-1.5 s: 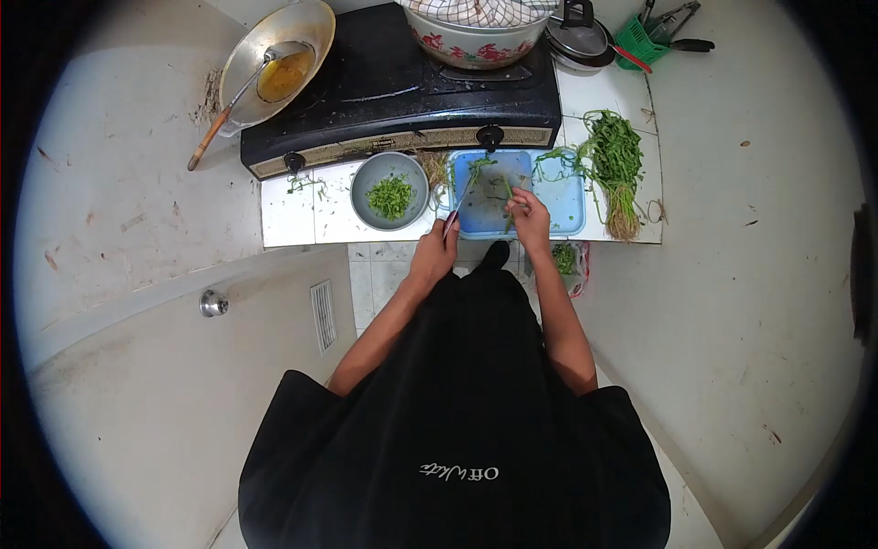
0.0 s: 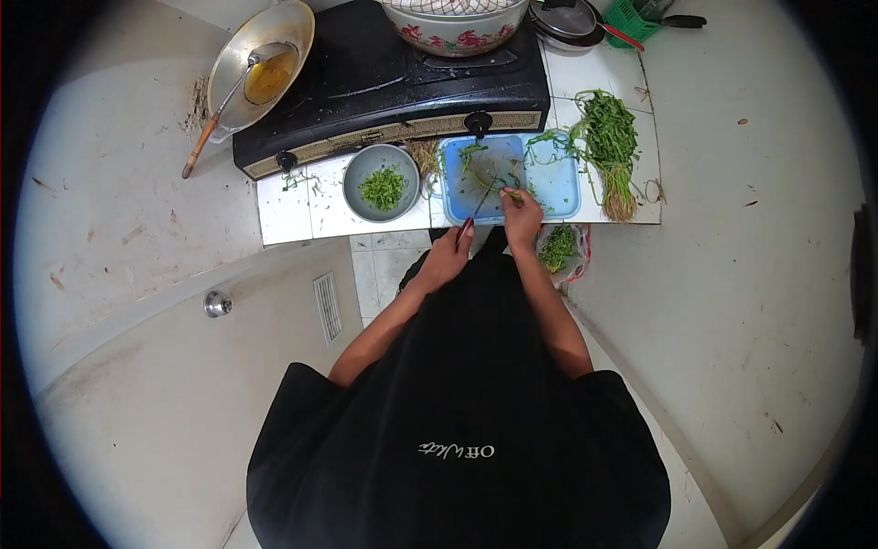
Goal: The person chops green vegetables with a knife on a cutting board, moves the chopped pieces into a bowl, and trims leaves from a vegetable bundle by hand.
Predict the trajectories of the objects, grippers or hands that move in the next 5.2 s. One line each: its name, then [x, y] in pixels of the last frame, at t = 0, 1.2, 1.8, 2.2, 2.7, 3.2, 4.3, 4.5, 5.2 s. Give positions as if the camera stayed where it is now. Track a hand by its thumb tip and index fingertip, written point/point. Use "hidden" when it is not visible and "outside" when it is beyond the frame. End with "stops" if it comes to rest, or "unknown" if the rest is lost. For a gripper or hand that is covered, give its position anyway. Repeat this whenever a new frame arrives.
red-handled kitchen knife: [475, 211] [462, 213] [445, 213] [440, 224] [437, 219] [438, 211] [431, 210] [436, 209] [456, 205]
thin green vegetable stem: [503, 187] [551, 186] stops
small bunch of green stalks: [471, 155] [471, 155] [471, 155] [471, 155] [471, 155] [471, 155] [459, 160] [463, 163] [471, 176]
left hand: [471, 229]/[463, 241] [462, 226]/[454, 230] [447, 227]/[439, 232] [441, 233]/[436, 237] [437, 229]/[431, 237] [438, 223]/[432, 231] [434, 222]/[428, 228] unknown
right hand: [503, 192]/[506, 191] [546, 189]/[556, 183] [513, 171]/[516, 158] [433, 153]/[426, 139] [488, 160]/[487, 149] [513, 183]/[511, 171] [457, 165]/[462, 156] [464, 166]/[461, 158] [482, 180]/[478, 175]

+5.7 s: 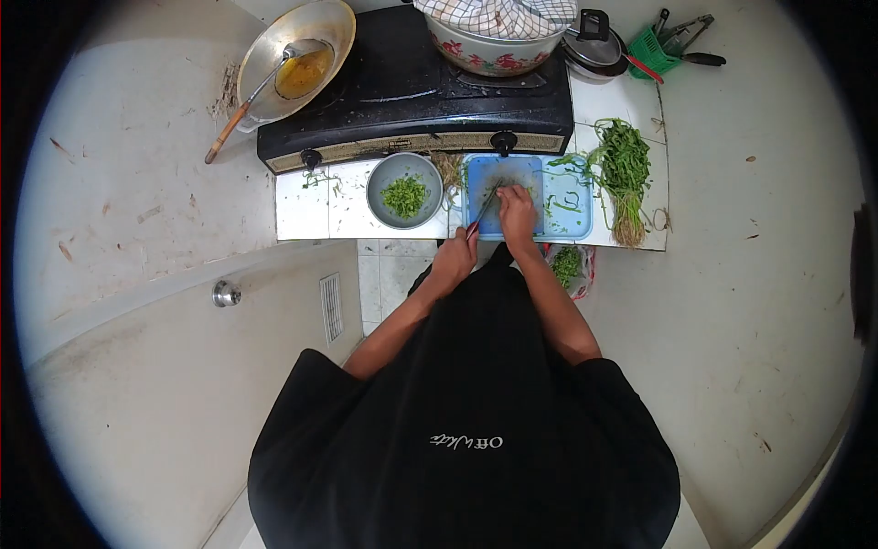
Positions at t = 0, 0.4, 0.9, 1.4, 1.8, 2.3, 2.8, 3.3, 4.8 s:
small bunch of green stalks: [495, 191] [497, 192] [498, 191] [500, 193] [503, 193] [505, 193] [505, 195] [506, 198] [511, 203]
right hand: [503, 195]/[501, 191] [507, 199]/[503, 191] [507, 196]/[504, 192] [507, 198]/[505, 194] [509, 201]/[505, 194] [509, 200]/[511, 189] [510, 202]/[513, 192] [513, 200]/[515, 193] [515, 207]/[518, 198]

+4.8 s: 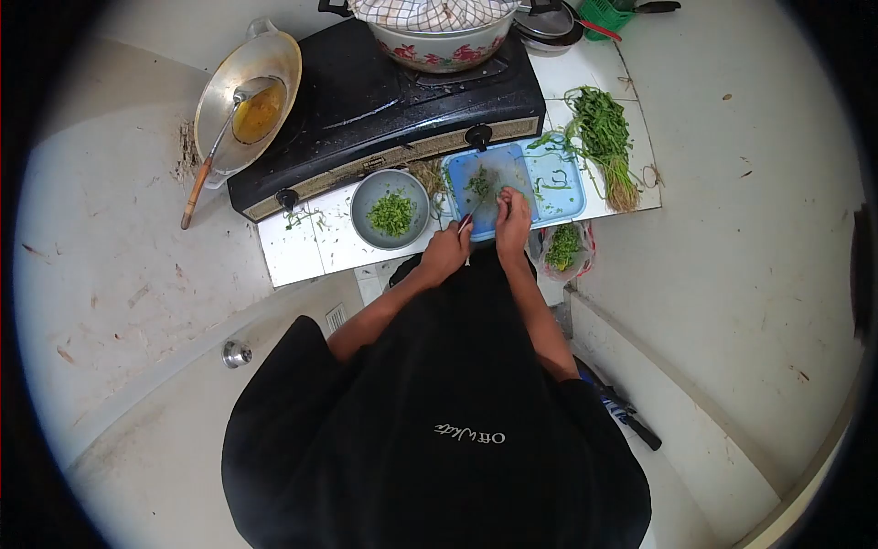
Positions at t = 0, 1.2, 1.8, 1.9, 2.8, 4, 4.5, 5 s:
small bunch of green stalks: [499, 196] [520, 189] [501, 191] stops
right hand: [504, 199]/[506, 190] [524, 193]/[525, 185] [510, 203]/[502, 190] [511, 203]/[501, 189] [509, 200]/[505, 191] stops

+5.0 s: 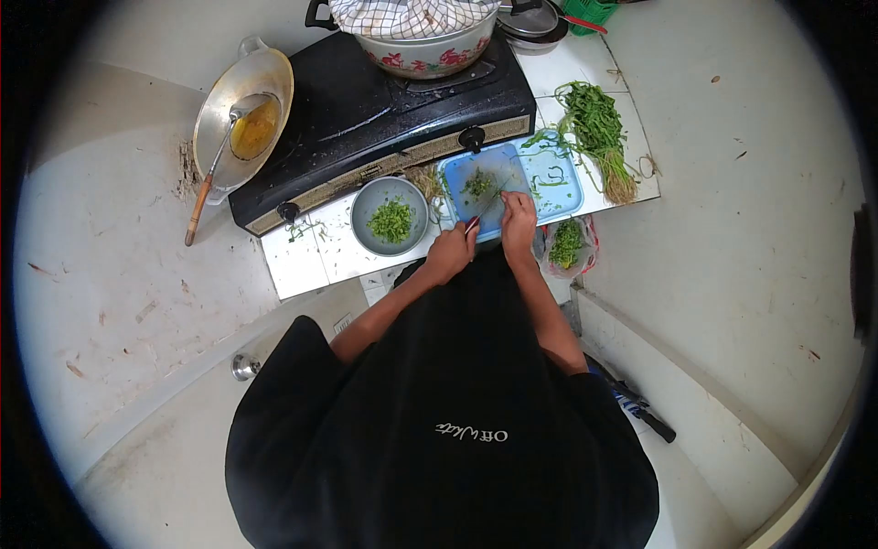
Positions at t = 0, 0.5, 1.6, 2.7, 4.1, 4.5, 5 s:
thin green vegetable stem: [551, 183] [551, 183] [551, 183] [551, 183] [541, 188] [520, 191] [496, 194]
right hand: [508, 201]/[504, 193] [510, 200]/[514, 187] [513, 201]/[516, 191] [518, 201]/[522, 191] [543, 191]/[545, 180] [529, 196]/[526, 188] [501, 201]/[498, 192]

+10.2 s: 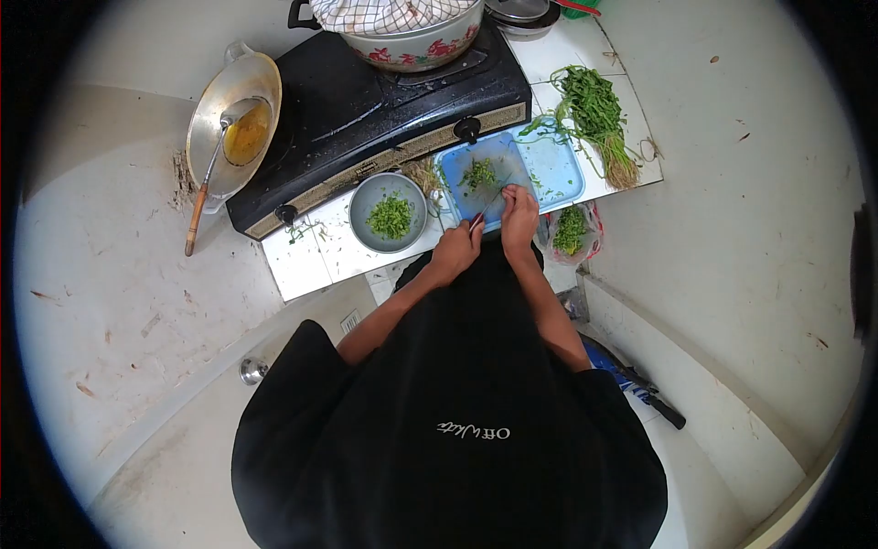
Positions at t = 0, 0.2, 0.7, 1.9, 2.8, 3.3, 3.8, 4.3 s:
red-handled kitchen knife: [487, 209] [490, 201] [482, 215] [473, 216] [473, 208] [466, 205] [462, 203] [457, 205]
left hand: [481, 226]/[468, 233] [486, 218]/[472, 224] [476, 231]/[463, 239] [469, 233]/[456, 240] [470, 225]/[458, 232] [464, 224]/[453, 230] stops
right hand: [510, 195]/[509, 191] [511, 193]/[511, 188] [510, 201]/[511, 193] [515, 154]/[510, 145] [559, 91]/[558, 84] [521, 174]/[521, 166] [473, 191]/[492, 165] [480, 178]/[489, 152]

